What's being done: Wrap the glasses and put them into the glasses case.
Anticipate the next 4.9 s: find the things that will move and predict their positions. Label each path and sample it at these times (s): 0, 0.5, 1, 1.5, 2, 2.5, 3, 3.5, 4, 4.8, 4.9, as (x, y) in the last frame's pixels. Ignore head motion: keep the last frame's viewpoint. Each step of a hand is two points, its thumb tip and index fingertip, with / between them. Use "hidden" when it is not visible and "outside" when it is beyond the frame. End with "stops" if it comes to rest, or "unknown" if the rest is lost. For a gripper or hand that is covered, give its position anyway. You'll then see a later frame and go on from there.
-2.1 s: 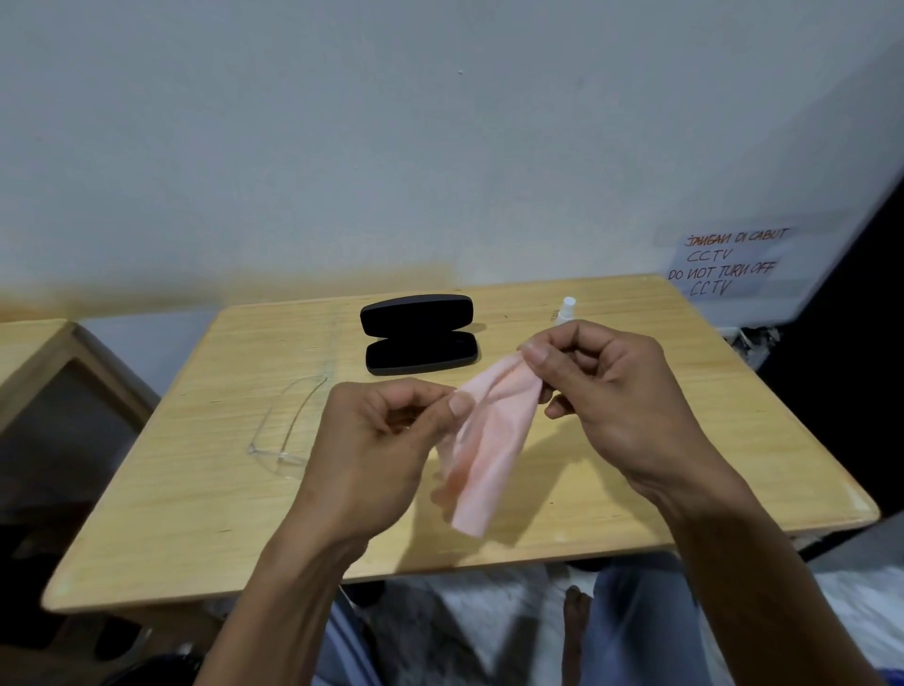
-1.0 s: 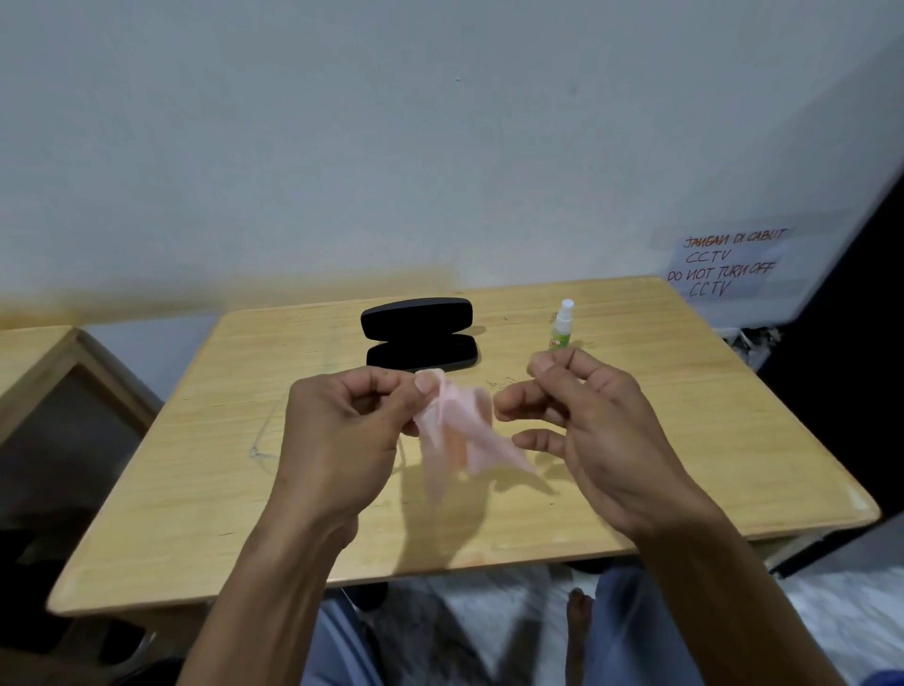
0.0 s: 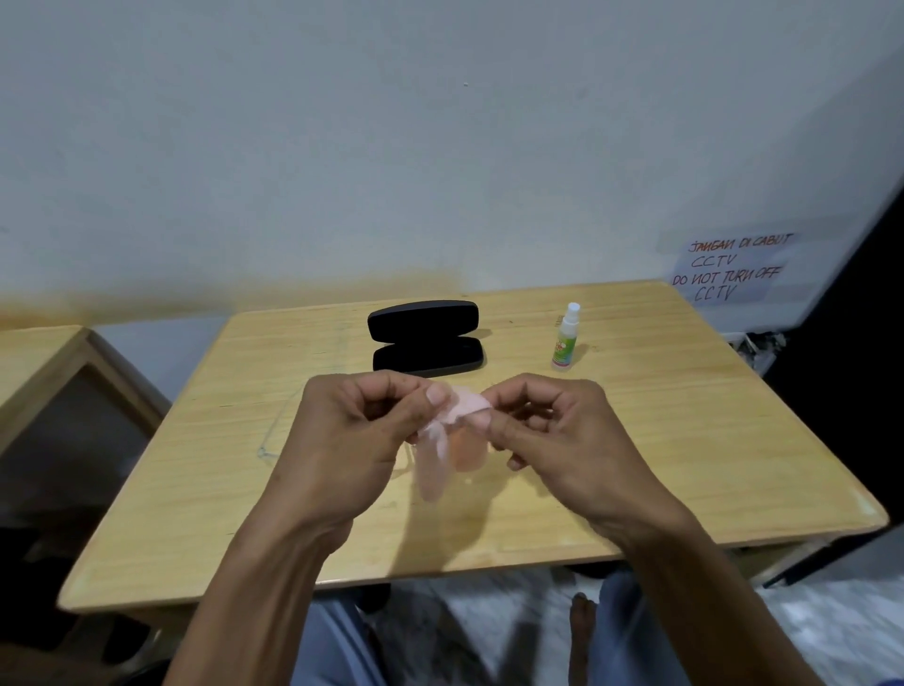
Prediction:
pink cleaning cloth: (452, 433) (524, 438) (464, 411) (469, 410) (458, 429) (471, 430) (485, 361) (491, 448) stops
clear-framed glasses: (271, 450) (271, 450) (271, 450) (271, 450) (271, 450) (271, 450) (271, 450) (271, 450) (271, 450) (306, 458) (303, 456)
left hand: (445, 390)/(452, 405) (498, 386)/(494, 358) (453, 350)/(458, 360) (396, 342)/(398, 349) (404, 357)/(411, 362) (403, 378)/(408, 383) (407, 319)/(417, 328) (429, 513)/(430, 499) (430, 509)/(426, 496) (268, 424)/(273, 431) (269, 425)/(273, 430)
right hand: (475, 417)/(472, 415) (486, 368)/(469, 389) (500, 384)/(497, 385) (541, 374)/(541, 380) (528, 357)/(527, 374) (545, 379)/(543, 390) (565, 302)/(564, 311) (573, 496)/(570, 492) (568, 490)/(568, 489) (372, 417)/(384, 442) (376, 414)/(386, 433)

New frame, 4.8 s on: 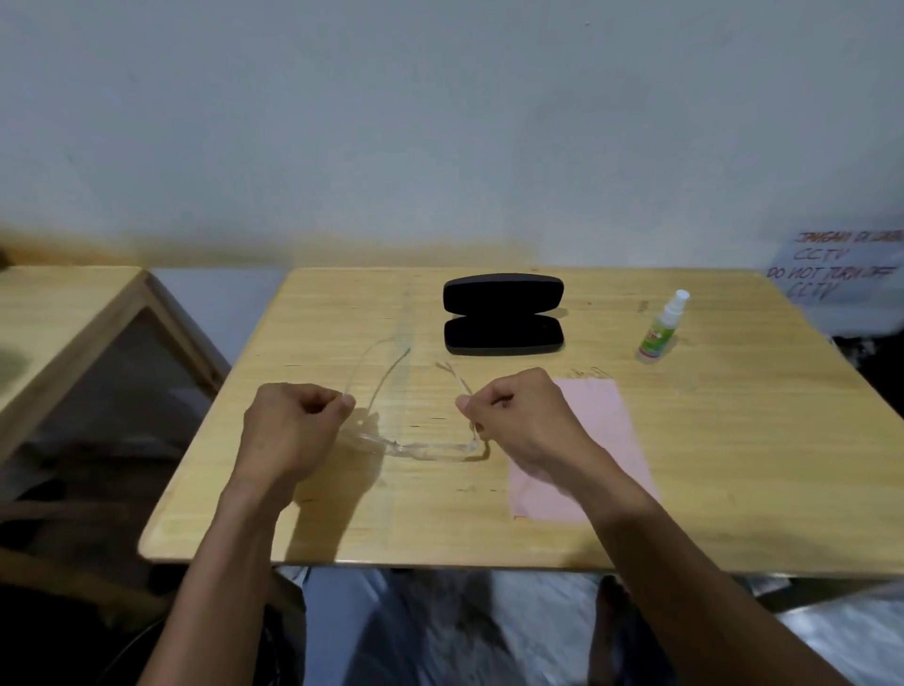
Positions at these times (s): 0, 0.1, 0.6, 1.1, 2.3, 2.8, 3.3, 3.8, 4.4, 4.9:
pink cleaning cloth: (586, 441) (586, 441) (586, 441) (586, 441) (577, 450) (576, 451) (584, 465) (584, 467) (582, 471) (580, 450)
clear-framed glasses: (417, 441) (418, 439) (586, 442) (583, 437) (569, 440) stops
left hand: (347, 392)/(350, 400) (351, 394)/(354, 400) (516, 427)/(516, 426) (523, 428)/(523, 425) (508, 372)/(507, 370) (512, 379)/(513, 383) (506, 411)/(511, 426) (496, 397)/(500, 422) (544, 511)/(552, 498) (524, 459)/(521, 451)
right hand: (458, 396)/(468, 423) (466, 394)/(474, 415) (650, 428)/(649, 426) (647, 427)/(646, 423) (625, 379)/(618, 375) (616, 379)/(614, 389) (643, 418)/(639, 429) (655, 405)/(656, 432) (659, 521)/(653, 509) (653, 468)/(658, 460)

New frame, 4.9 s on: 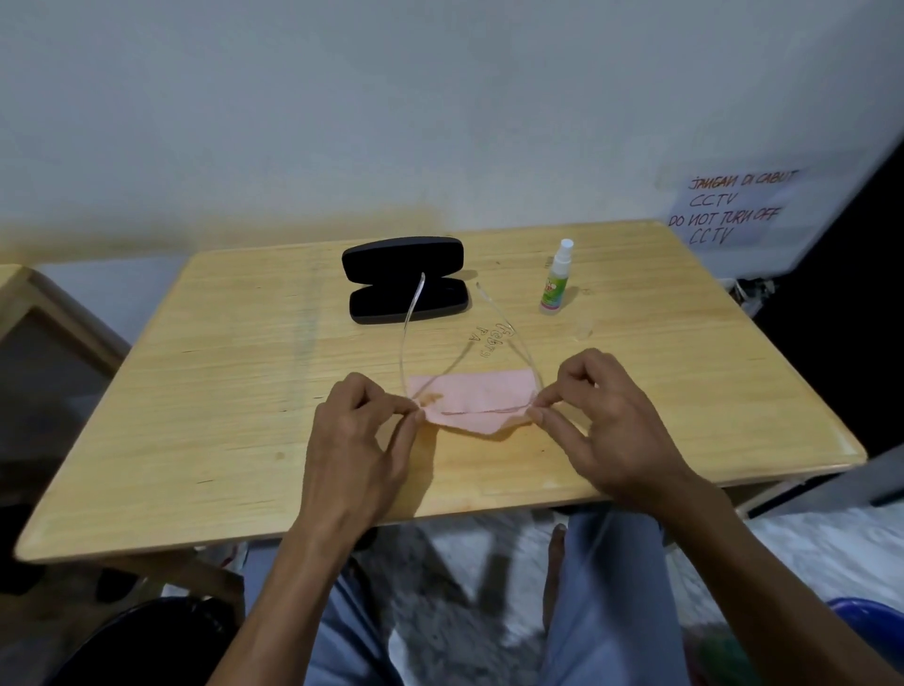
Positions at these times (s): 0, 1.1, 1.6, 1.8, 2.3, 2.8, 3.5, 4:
pink cleaning cloth: (475, 402) (476, 387) (472, 389) (472, 389) (481, 388) (474, 389) (472, 392) (421, 323)
clear-framed glasses: (473, 396) (474, 383) (471, 383) (469, 385) (481, 388) (473, 390) (472, 396) (423, 327)
left hand: (415, 415)/(412, 407) (408, 364)/(410, 362) (409, 367)/(407, 377) (405, 369)/(404, 381) (439, 375)/(435, 384) (424, 406)/(418, 370) (424, 405)/(424, 388) (370, 330)/(373, 321)
right hand: (539, 410)/(543, 402) (534, 371)/(535, 357) (531, 364)/(525, 358) (515, 377)/(510, 375) (539, 377)/(542, 366) (526, 393)/(525, 345) (526, 399)/(526, 392) (475, 323)/(477, 320)

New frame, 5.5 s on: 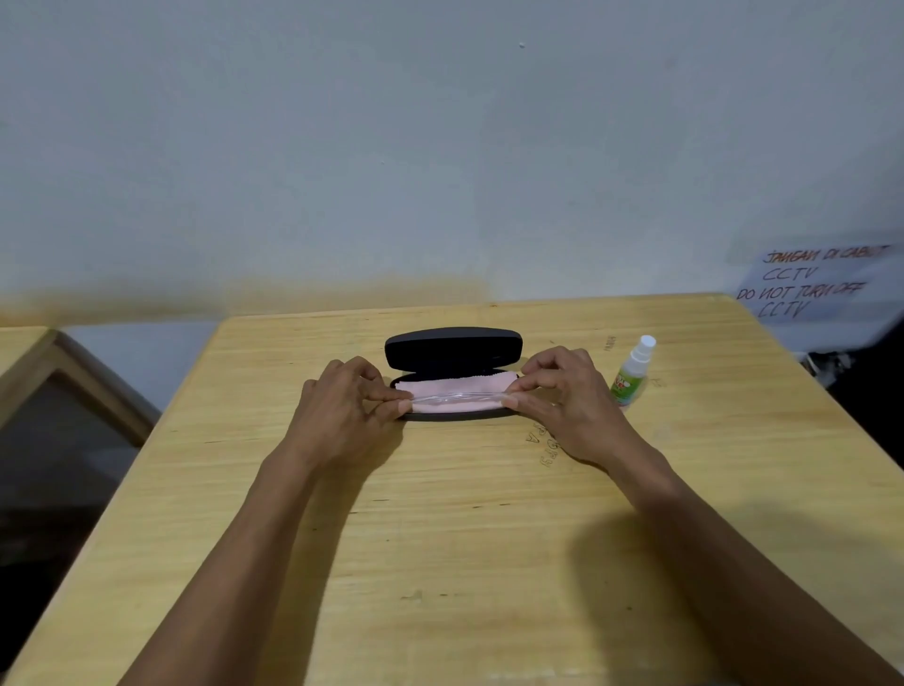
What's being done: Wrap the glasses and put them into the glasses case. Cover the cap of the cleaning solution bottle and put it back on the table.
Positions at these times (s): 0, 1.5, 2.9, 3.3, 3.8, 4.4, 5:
black glasses case: (453, 373) (458, 383) (458, 394) (451, 354) (444, 310) stops
left hand: (407, 396)/(406, 389) (409, 355)/(406, 360) (426, 419)/(407, 370) (419, 374)/(405, 338) (420, 319)/(405, 291) (421, 322)/(404, 293) (606, 399)/(577, 363)
right hand: (507, 398)/(508, 389) (514, 348)/(508, 353) (496, 415)/(505, 363) (489, 363)/(498, 325) (473, 314)/(480, 286) (480, 322)/(490, 289) (679, 437)/(688, 406)

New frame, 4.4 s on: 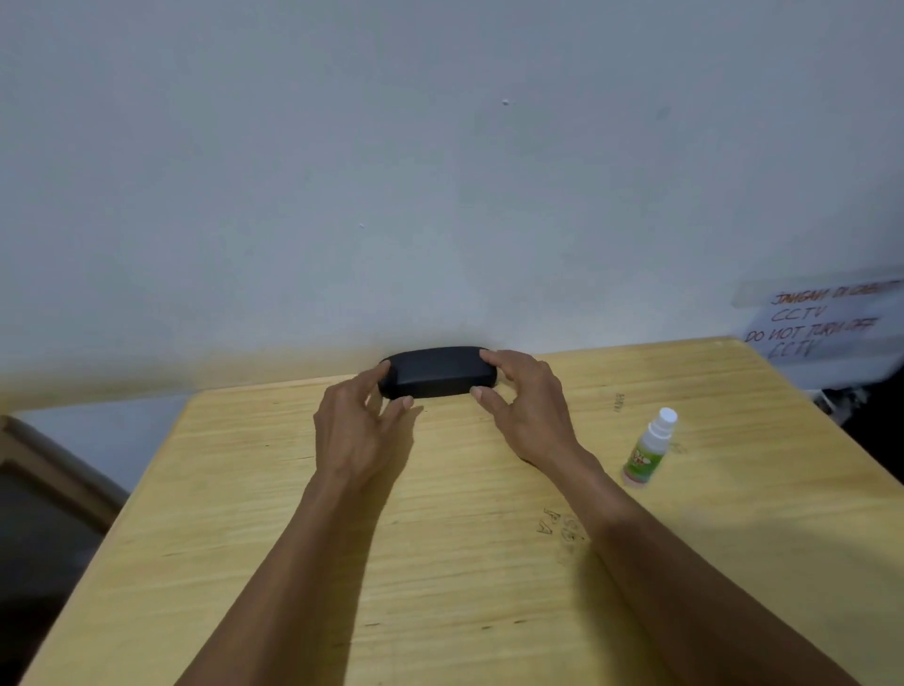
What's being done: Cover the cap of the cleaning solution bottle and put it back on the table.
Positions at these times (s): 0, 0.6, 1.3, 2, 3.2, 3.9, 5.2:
small spray bottle with green label: (650, 447) (650, 447) (650, 444) (590, 588) (613, 615) (607, 416) (555, 356)
small clear bottle cap: (692, 523) (692, 523) (698, 525) (663, 556) (640, 588) (629, 383) (565, 326)
left hand: (410, 396)/(390, 363) (628, 489)/(590, 444) (683, 465)/(669, 441) (617, 645)/(598, 592) (638, 662)/(626, 635) (501, 474)/(459, 436) (499, 474)/(455, 435)
right hand: (476, 390)/(484, 352) (714, 526)/(719, 487) (695, 534)/(693, 507) (679, 582)/(668, 531) (648, 609)/(637, 556) (618, 407)/(628, 371) (565, 340)/(567, 314)

